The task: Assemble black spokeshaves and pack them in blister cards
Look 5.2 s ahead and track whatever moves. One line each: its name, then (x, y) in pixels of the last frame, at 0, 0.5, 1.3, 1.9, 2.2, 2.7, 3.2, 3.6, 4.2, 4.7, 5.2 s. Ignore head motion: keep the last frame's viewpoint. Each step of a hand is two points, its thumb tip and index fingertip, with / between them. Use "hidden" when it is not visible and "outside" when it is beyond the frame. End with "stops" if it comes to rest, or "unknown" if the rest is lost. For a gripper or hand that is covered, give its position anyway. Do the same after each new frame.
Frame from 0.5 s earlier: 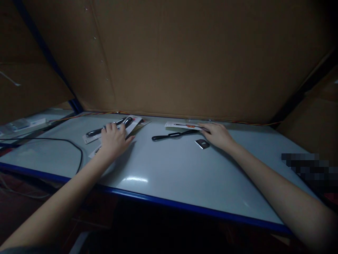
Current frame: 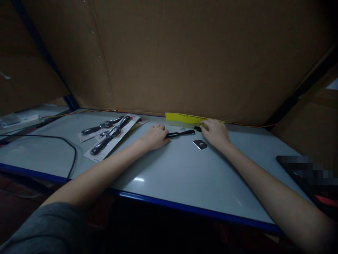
printed backing card: (193, 119) (191, 121) (185, 127) stops
black spokeshave body: (174, 134) (170, 139) (166, 135) (168, 142) (169, 141) (169, 143) (168, 143) (176, 149) (177, 157) (174, 149) (175, 150)
spokeshave blade with black cap: (200, 145) (200, 145) (201, 144) (201, 148) (201, 150) (200, 155) (202, 156) (193, 145) (185, 151) (178, 148) (178, 149)
left hand: (171, 140)/(168, 136) (164, 148)/(159, 146) (173, 135)/(174, 136) (174, 137)/(176, 136) (172, 131)/(174, 136) (173, 132)/(175, 137) (174, 134)/(175, 138) (181, 138)/(183, 143) (189, 147)/(193, 155) (179, 142)/(185, 142) (176, 138)/(183, 141)
right hand: (201, 127)/(199, 125) (203, 129)/(198, 130) (202, 140)/(202, 139) (201, 153)/(205, 144) (202, 157)/(205, 148) (201, 167)/(201, 153) (202, 168)/(201, 156) (189, 151)/(193, 149) (180, 159)/(181, 135) (179, 155)/(178, 146) (182, 156)/(176, 146)

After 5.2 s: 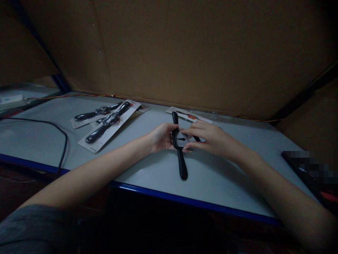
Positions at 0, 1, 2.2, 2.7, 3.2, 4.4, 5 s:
printed backing card: (191, 117) (191, 117) (192, 117) (186, 113) (184, 115) stops
small metal thumb screw: hidden hidden hidden (186, 119) hidden (181, 137) (180, 137)
left hand: (180, 128)/(187, 131) (180, 130)/(184, 130) (179, 137)/(181, 131) (179, 135)/(181, 132) (179, 138)/(182, 131) (180, 129)/(183, 131) (179, 129)/(186, 132)
right hand: (186, 147)/(179, 137) (188, 135)/(185, 114) (201, 125)/(199, 126) (191, 123)/(187, 118) (191, 126)/(192, 128) (180, 137)/(181, 138) (184, 136)/(175, 133)

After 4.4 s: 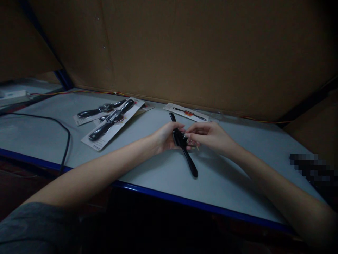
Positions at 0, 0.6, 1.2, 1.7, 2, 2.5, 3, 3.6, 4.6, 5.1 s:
right hand: (185, 137)/(186, 137) (189, 136)/(179, 132) (186, 141)/(178, 139) (189, 138)/(181, 137) (189, 137)/(182, 139) (185, 136)/(181, 135) (183, 138)/(184, 136) (183, 136)/(188, 137) (183, 133)/(186, 133) (185, 140)/(188, 136)

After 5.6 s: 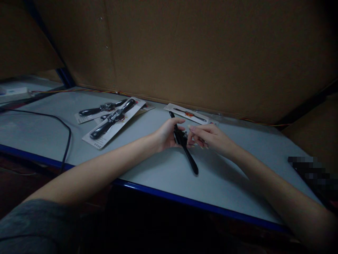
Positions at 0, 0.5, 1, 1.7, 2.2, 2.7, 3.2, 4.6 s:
left hand: (186, 122)/(189, 129) (186, 122)/(188, 129) (188, 125)/(191, 130) (183, 124)/(184, 127) (184, 124)/(185, 127) (183, 124)/(184, 127) (184, 123)/(185, 127) (183, 118)/(192, 120)
right hand: (188, 128)/(188, 144) (190, 130)/(195, 140) (186, 136)/(193, 145) (190, 135)/(190, 145) (190, 134)/(190, 142) (191, 133)/(192, 140) (188, 138)/(183, 131) (186, 137)/(181, 128)

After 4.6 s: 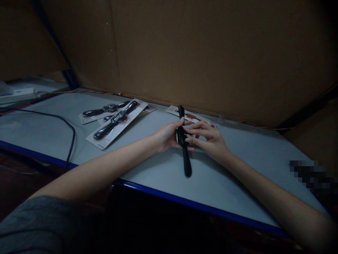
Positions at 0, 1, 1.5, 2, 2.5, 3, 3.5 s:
printed backing card: (192, 118) (192, 118) (192, 118) (186, 118) (197, 118) (193, 125) (193, 125)
black spokeshave body: (183, 137) (183, 138) (185, 139) (178, 138) (173, 137) (174, 135) (175, 133)
clear plastic blister: hidden hidden hidden (206, 115) (206, 115) (211, 113) (208, 103)
left hand: (185, 120)/(194, 122) (184, 133)/(189, 124) (189, 144)/(190, 126) (184, 137)/(185, 131) (181, 134)/(187, 131) (181, 129)/(184, 128) (176, 111)/(183, 126)
right hand: (187, 139)/(183, 130) (188, 136)/(194, 138) (200, 120)/(198, 131) (202, 129)/(196, 129) (217, 123)/(211, 122) (213, 116)/(217, 111) (213, 108)/(216, 93)

